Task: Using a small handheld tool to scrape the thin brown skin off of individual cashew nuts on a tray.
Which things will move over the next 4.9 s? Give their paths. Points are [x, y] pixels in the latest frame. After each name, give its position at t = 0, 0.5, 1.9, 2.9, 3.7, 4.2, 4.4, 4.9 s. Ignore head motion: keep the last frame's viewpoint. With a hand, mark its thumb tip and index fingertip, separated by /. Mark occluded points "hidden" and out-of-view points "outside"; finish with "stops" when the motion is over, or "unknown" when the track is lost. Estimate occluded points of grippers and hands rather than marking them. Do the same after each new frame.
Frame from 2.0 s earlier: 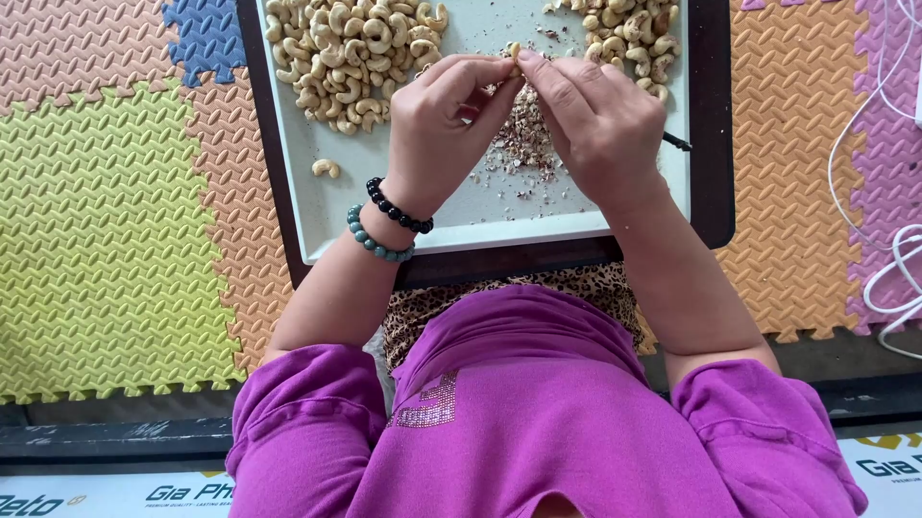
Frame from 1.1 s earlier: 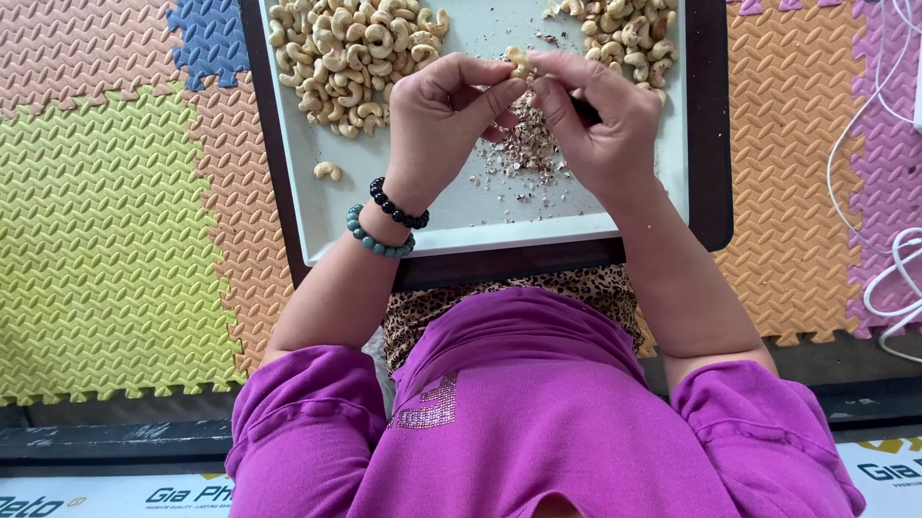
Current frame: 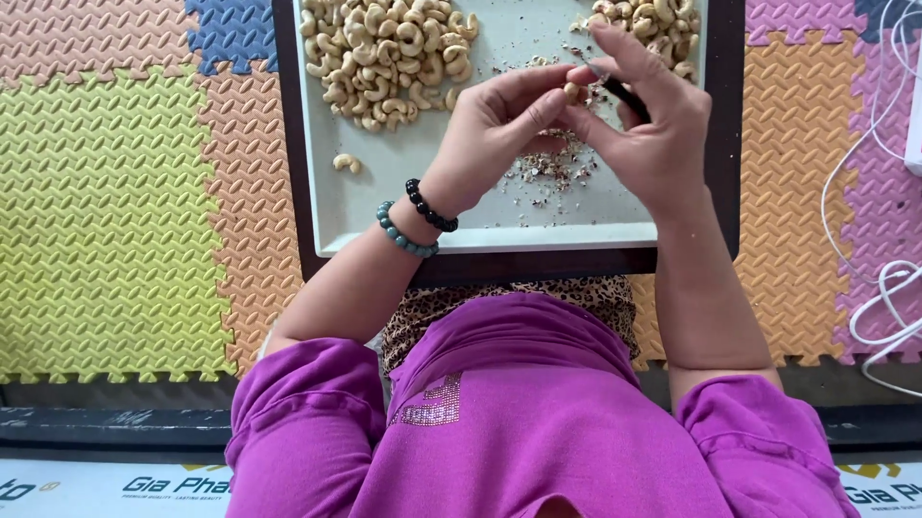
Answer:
small black peeling knife: [628, 98] [619, 121] [622, 122] [623, 124] [619, 125] [617, 123] [630, 116] [607, 131]
cashew nut: [573, 92] [550, 73] [566, 86] [564, 78] [560, 82] [562, 78] [561, 76] [545, 77]
left hand: [558, 102]/[571, 72] [534, 84]/[551, 48] [557, 107]/[566, 70] [553, 95]/[566, 55] [556, 109]/[562, 62] [558, 108]/[562, 59] [553, 100]/[558, 60] [534, 72]/[551, 62]
right hand: [558, 107]/[602, 27] [575, 96]/[579, 62] [579, 93]/[581, 70] [574, 98]/[582, 64] [569, 101]/[573, 75] [573, 95]/[578, 73] [585, 88]/[586, 66] [557, 115]/[560, 84]

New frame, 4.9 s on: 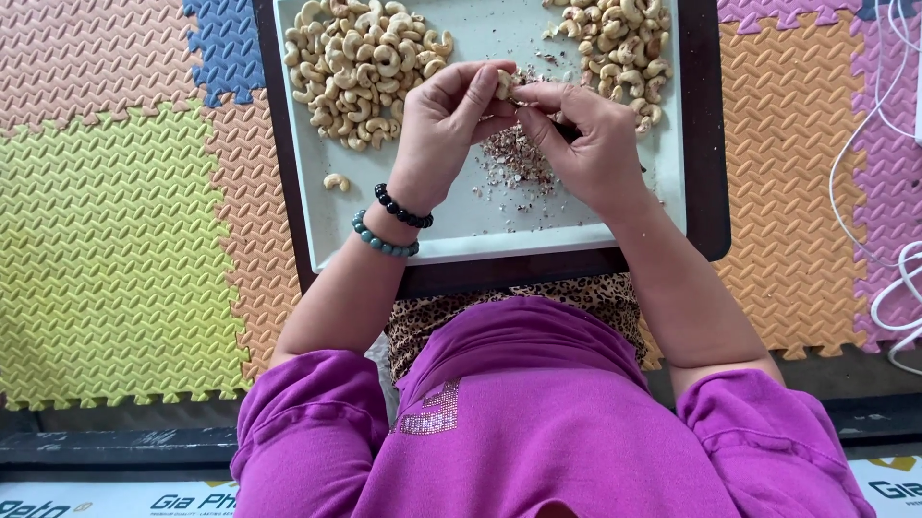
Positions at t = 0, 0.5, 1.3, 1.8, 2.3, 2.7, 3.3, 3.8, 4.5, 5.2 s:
small black peeling knife: [569, 129] [565, 129] [574, 130] [568, 135] [571, 135] [581, 128] [588, 122] [586, 124] [579, 126] [573, 125]
cashew nut: [504, 83] [507, 93] [507, 104] [508, 100] [505, 100] [513, 100] [527, 92] [521, 89] [515, 89] [513, 90]
left hand: [492, 79]/[509, 68] [497, 89]/[508, 71] [497, 97]/[511, 84] [498, 92]/[513, 79] [495, 92]/[510, 81] [501, 93]/[517, 79] [522, 115]/[528, 61] [520, 115]/[524, 67] [524, 114]/[516, 76] [518, 114]/[516, 75]
right hand: [519, 119]/[516, 89] [521, 113]/[519, 82] [522, 112]/[518, 95] [522, 120]/[521, 98] [525, 121]/[523, 95] [531, 105]/[531, 89] [541, 98]/[541, 78] [541, 106]/[541, 81] [533, 109]/[530, 79] [527, 105]/[524, 84]

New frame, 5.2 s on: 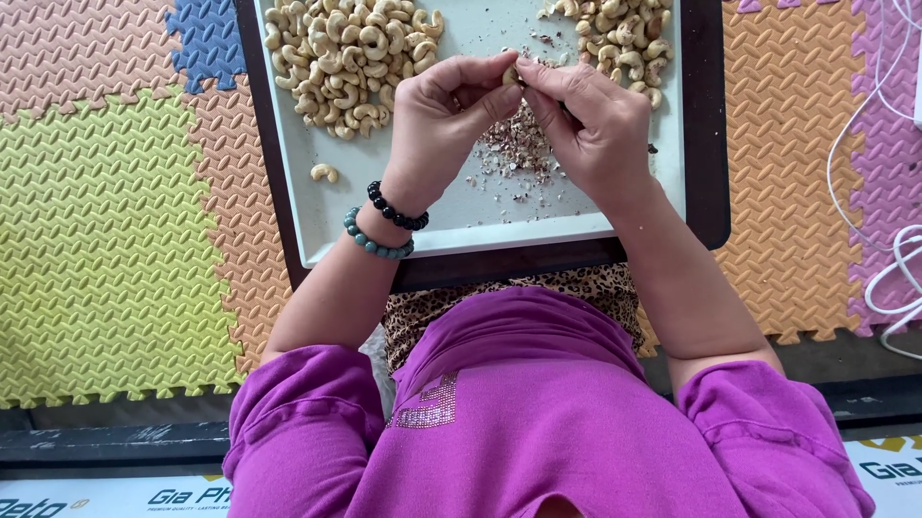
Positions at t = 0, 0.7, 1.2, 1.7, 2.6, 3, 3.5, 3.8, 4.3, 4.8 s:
small black peeling knife: [573, 112] [573, 111] [583, 108] [575, 110] [582, 107] [581, 111] [619, 74] [666, 32] [675, 47] [602, 82]
cashew nut: hidden hidden hidden hidden hidden hidden hidden hidden [622, 42] [541, 104]
left hand: [516, 102]/[513, 60] [518, 102]/[514, 64] [509, 85]/[517, 50] [504, 84]/[511, 65] [508, 85]/[513, 67] [507, 83]/[512, 64] [411, 19]/[410, 4] [377, 31]/[376, 2] [503, 87]/[512, 68] [533, 126]/[539, 54]
right hand: [525, 91]/[522, 70] [526, 91]/[520, 68] [534, 84]/[533, 57] [525, 93]/[522, 65] [534, 84]/[532, 57] [529, 91]/[527, 63] [571, 49]/outside [642, 38]/outside [622, 30]/outside [536, 82]/outside

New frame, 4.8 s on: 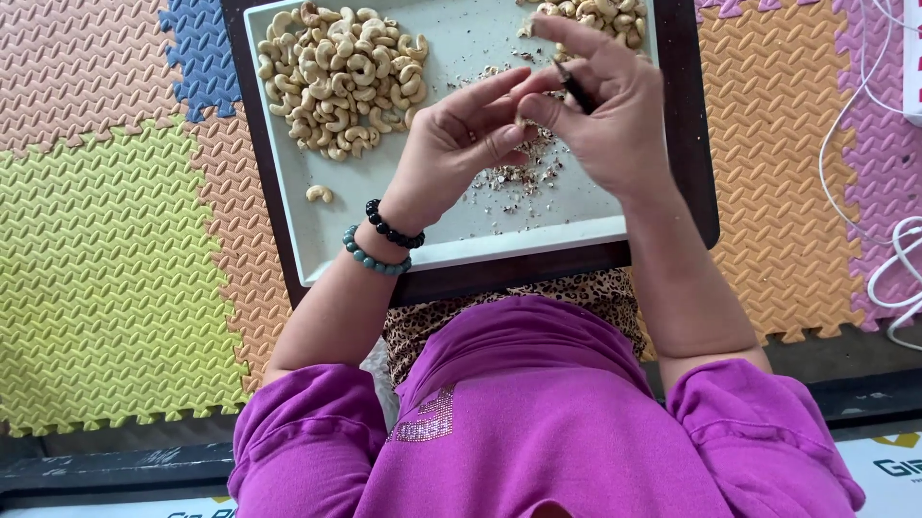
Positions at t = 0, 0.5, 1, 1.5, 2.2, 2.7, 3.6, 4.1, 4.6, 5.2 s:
small black peeling knife: [581, 95] [563, 133] [556, 130] [565, 130] [554, 126] [559, 123] [557, 130] [557, 133] [642, 153] [637, 154]
cashew nut: [523, 118] [499, 87] [504, 93] [500, 88] [497, 86] [496, 85] [492, 93] [493, 99] stops
left hand: [517, 139]/[519, 70] [487, 106]/[492, 74] [491, 116]/[493, 80] [495, 115]/[495, 80] [492, 112]/[492, 76] [498, 112]/[492, 65] [482, 98]/[490, 71] [501, 129]/[499, 78] [494, 121]/[498, 89] [489, 120]/[496, 81]
right hand: [518, 97]/[538, 18] [510, 117]/[512, 72] [509, 116]/[512, 69] [519, 95]/[508, 70] [510, 106]/[508, 71] [516, 98]/[510, 71] [510, 118]/[503, 92] [505, 126]/[507, 85] [510, 109]/[505, 87] [512, 106]/[507, 86]

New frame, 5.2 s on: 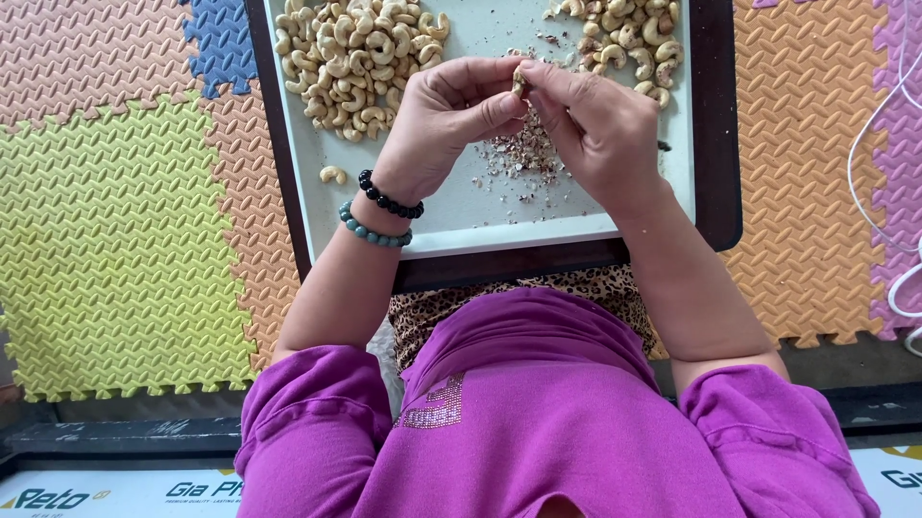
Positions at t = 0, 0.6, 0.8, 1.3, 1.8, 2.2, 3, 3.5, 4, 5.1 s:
small black peeling knife: [663, 145] [580, 120] [575, 116] [587, 118] [668, 146] [588, 115] [666, 146] [601, 106] [658, 46] [582, 118]
left hand: [508, 104]/[517, 64] [519, 114]/[520, 64] [523, 115]/[521, 64] [519, 111]/[521, 66] [521, 112]/[517, 73] [524, 105]/[518, 70] [510, 101]/[519, 72] [522, 96]/[522, 59] [405, 39]/[400, 9] [502, 88]/[509, 52]
right hand: [534, 91]/[530, 69] [525, 111]/[529, 67] [528, 106]/[531, 73] [540, 96]/[538, 67] [534, 93]/[524, 71] [540, 93]/[535, 67] [533, 91]/[528, 70] [551, 83]/[549, 58] [634, 38]/outside [535, 101]/[526, 70]

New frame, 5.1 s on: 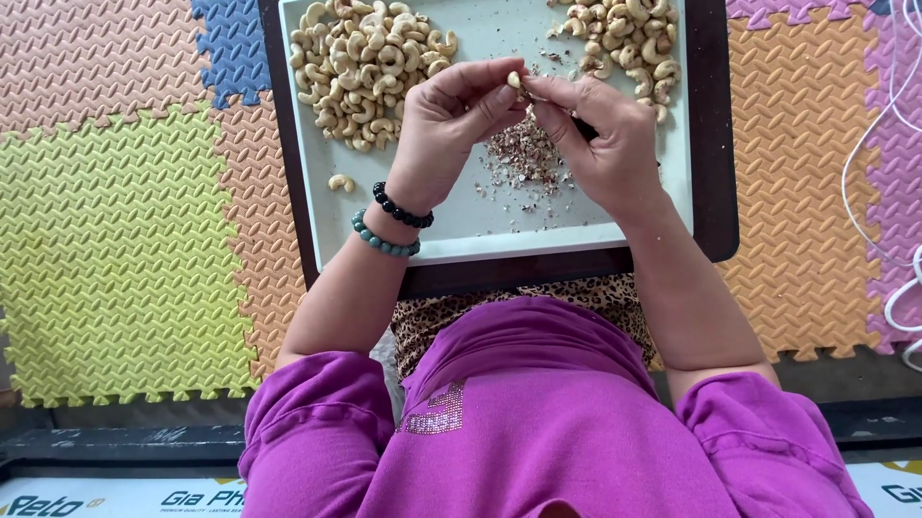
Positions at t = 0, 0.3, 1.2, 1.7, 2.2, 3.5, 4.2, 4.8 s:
left hand: [506, 98]/[513, 64] [508, 97]/[512, 64] [509, 98]/[512, 61] [524, 111]/[522, 63] stops
right hand: [537, 111]/[530, 81] [535, 112]/[523, 85] [545, 102]/[548, 63] [537, 113]/[532, 84] [533, 115]/[531, 86] [536, 108]/[538, 86] stops

